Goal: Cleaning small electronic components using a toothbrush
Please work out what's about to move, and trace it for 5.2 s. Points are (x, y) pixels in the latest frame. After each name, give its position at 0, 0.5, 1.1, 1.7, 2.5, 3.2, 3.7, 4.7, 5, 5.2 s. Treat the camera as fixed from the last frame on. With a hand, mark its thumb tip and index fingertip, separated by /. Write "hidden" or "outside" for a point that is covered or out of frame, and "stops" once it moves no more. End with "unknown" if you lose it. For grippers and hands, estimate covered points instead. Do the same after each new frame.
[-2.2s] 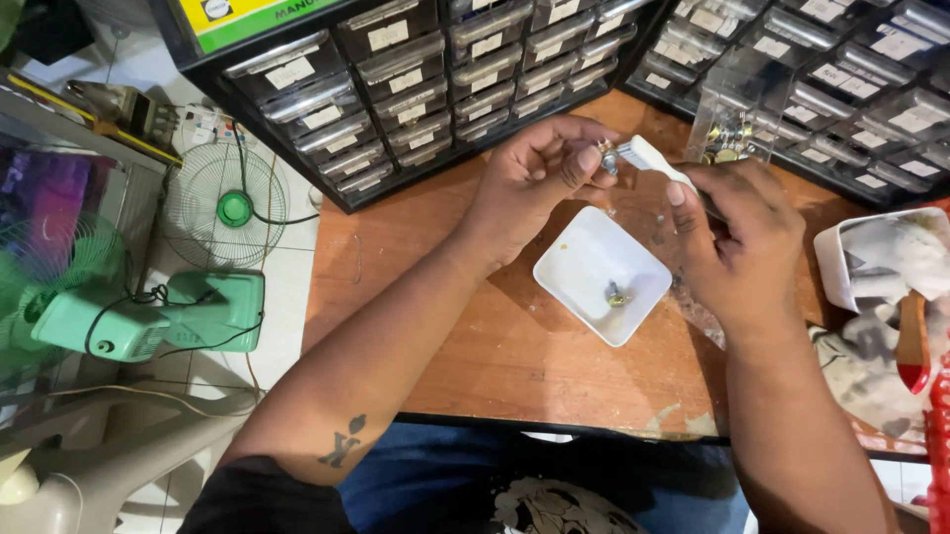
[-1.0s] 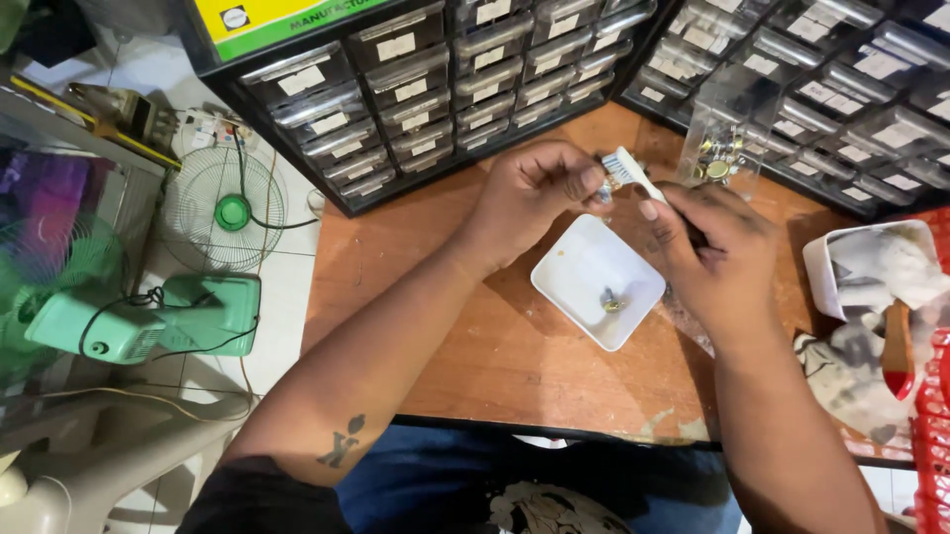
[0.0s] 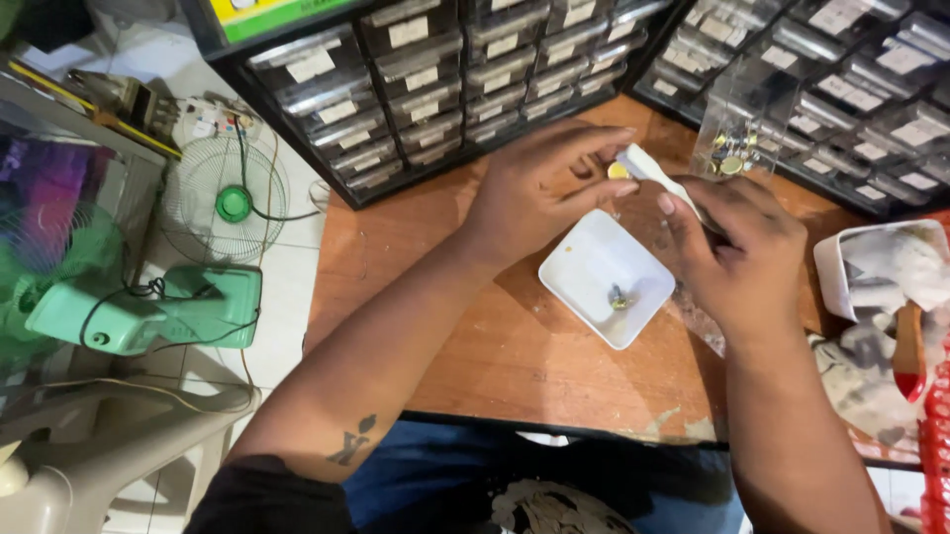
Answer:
white toothbrush: (671, 185) (667, 184) (653, 204) (661, 192) (657, 201) (666, 186) stops
left hand: (631, 187)/(632, 134) (620, 191)/(624, 116) (619, 186)/(626, 118) (625, 186)/(620, 119) (629, 182)/(621, 115) (621, 194)/(622, 123) stops
right hand: (668, 195)/(670, 184) (662, 194)/(669, 184) (643, 219)/(648, 207) (650, 205)/(659, 190) (644, 216)/(654, 198) (654, 200)/(667, 184) (651, 202)/(657, 193) stops

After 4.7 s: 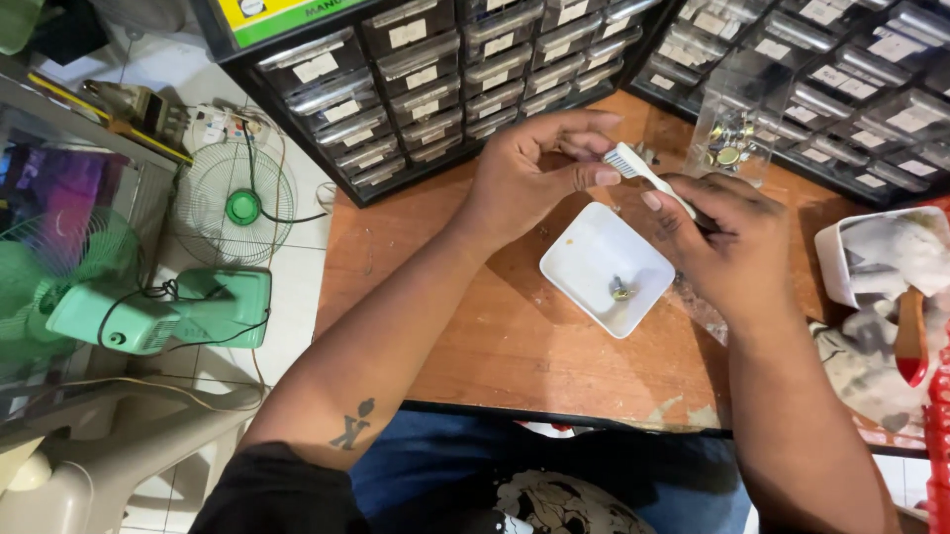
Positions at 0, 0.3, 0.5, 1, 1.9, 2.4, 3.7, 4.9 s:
left hand: (615, 177)/(615, 120) (615, 178)/(616, 123) (615, 180)/(617, 125) (616, 176)/(617, 125) (617, 179)/(623, 131) (617, 179)/(622, 137) (624, 196)/(629, 138) (616, 185)/(618, 130)

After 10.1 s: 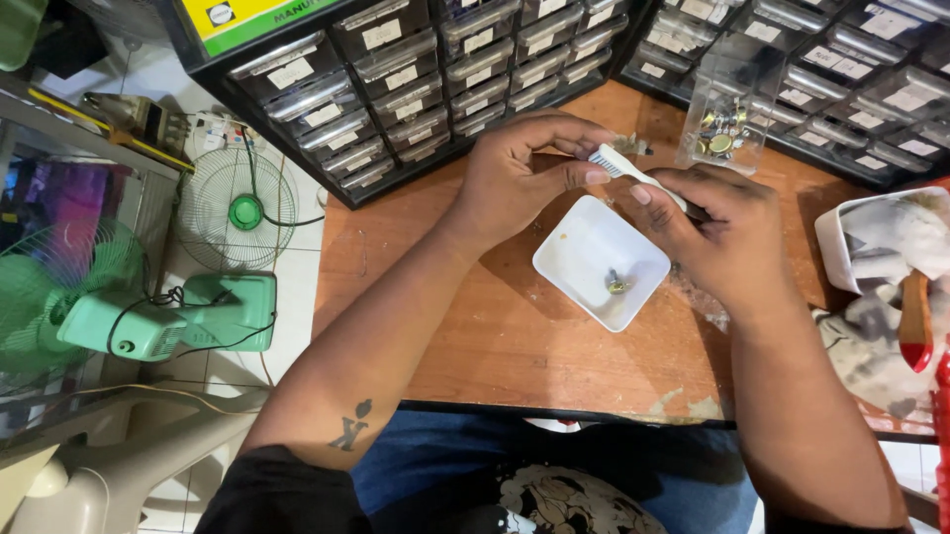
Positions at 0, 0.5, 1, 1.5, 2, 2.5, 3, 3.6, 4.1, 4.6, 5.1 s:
left hand: (605, 174)/(607, 140) (614, 177)/(607, 125) (619, 181)/(614, 126) (614, 180)/(608, 125) (607, 181)/(610, 131) (613, 177)/(602, 116) (609, 171)/(598, 112) (610, 171)/(599, 114) (610, 178)/(603, 123) stops

